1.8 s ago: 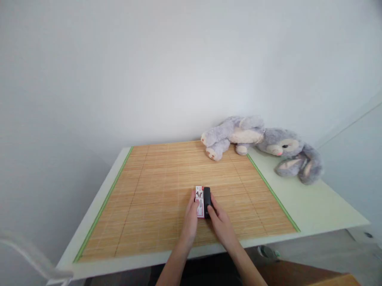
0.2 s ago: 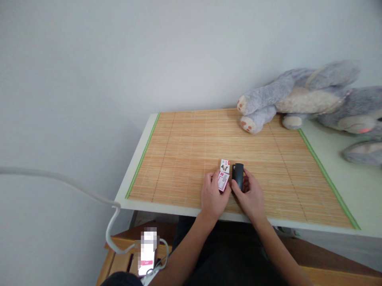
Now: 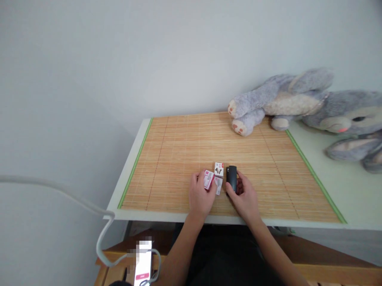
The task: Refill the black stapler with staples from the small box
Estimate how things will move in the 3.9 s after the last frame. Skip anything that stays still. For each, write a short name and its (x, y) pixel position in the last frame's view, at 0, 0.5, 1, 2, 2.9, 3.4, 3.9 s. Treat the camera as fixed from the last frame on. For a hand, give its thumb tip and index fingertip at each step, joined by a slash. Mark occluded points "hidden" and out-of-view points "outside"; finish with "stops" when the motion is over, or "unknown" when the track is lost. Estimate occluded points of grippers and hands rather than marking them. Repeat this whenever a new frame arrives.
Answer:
black stapler: (232, 180) (232, 179) (231, 179) (232, 179) (231, 179) (228, 175) (219, 169)
red and white staple box: (218, 186) (218, 186) (218, 186) (205, 179) (197, 178) (193, 177) (193, 177)
small white box with black picture: (219, 169) (219, 169) (219, 169) (219, 169) (205, 161) (196, 162) (196, 162)
pink and white staple box: (208, 180) (194, 185) (194, 177) hidden hidden (184, 175) (184, 175)
pink and white staple box: hidden (198, 172) (198, 163) (200, 160) (195, 158) (187, 161) (187, 161)
left hand: (213, 181)/(207, 169) (198, 185)/(194, 175) (199, 176)/(194, 169) (210, 175)/(205, 159) (206, 169)/(208, 163) (215, 187)/(219, 177) (222, 192)/(221, 175)
right hand: (228, 183)/(235, 171) (229, 183)/(236, 171) (229, 183)/(235, 171) (229, 183)/(235, 171) (229, 183)/(235, 172) (232, 181)/(225, 170) (217, 173)/(214, 169)

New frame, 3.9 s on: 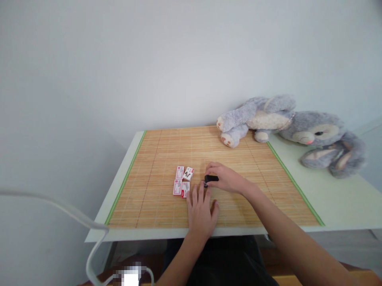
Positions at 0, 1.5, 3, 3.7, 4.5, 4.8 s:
black stapler: (211, 180) (224, 180) stops
red and white staple box: (186, 189) (218, 200) (209, 201) (208, 201) (218, 200) (215, 201)
left hand: (215, 202)/(214, 186) (217, 206)/(220, 198) (217, 208)/(208, 184) (206, 208)/(208, 198) (206, 207)/(209, 197) (209, 207)/(210, 195)
right hand: (209, 184)/(207, 180) (229, 199)/(225, 204) (206, 180)/(206, 181) (212, 203)/(210, 205) (227, 208)/(223, 196) (221, 207)/(216, 200)

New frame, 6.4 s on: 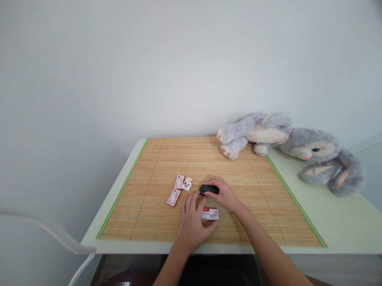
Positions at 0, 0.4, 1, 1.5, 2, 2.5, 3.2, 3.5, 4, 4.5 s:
black stapler: (209, 190) (219, 192) (219, 192) (219, 193) (212, 201) (192, 203) (169, 200) stops
red and white staple box: (210, 214) (189, 208) (187, 197) (190, 197) (187, 203) hidden hidden hidden hidden hidden
small white box with black picture: (187, 184) (187, 184) (189, 184) (190, 186) (189, 190) (184, 193) (163, 189) stops
pink and white staple box: (180, 182) (180, 182) (182, 181) (183, 183) (181, 187) (177, 189) (156, 187) stops
left hand: (214, 221)/(210, 200) (192, 208)/(189, 206) (189, 194)/(188, 179) (192, 194)/(190, 185) (191, 197)/(189, 189) (184, 200)/(184, 192) (161, 195)/(162, 189) stops
right hand: (206, 193)/(206, 187) (216, 194)/(215, 187) (217, 195)/(215, 187) (218, 194)/(217, 188) (215, 219)/(211, 201) (198, 220)/(193, 211) (170, 216)/(171, 198) stops

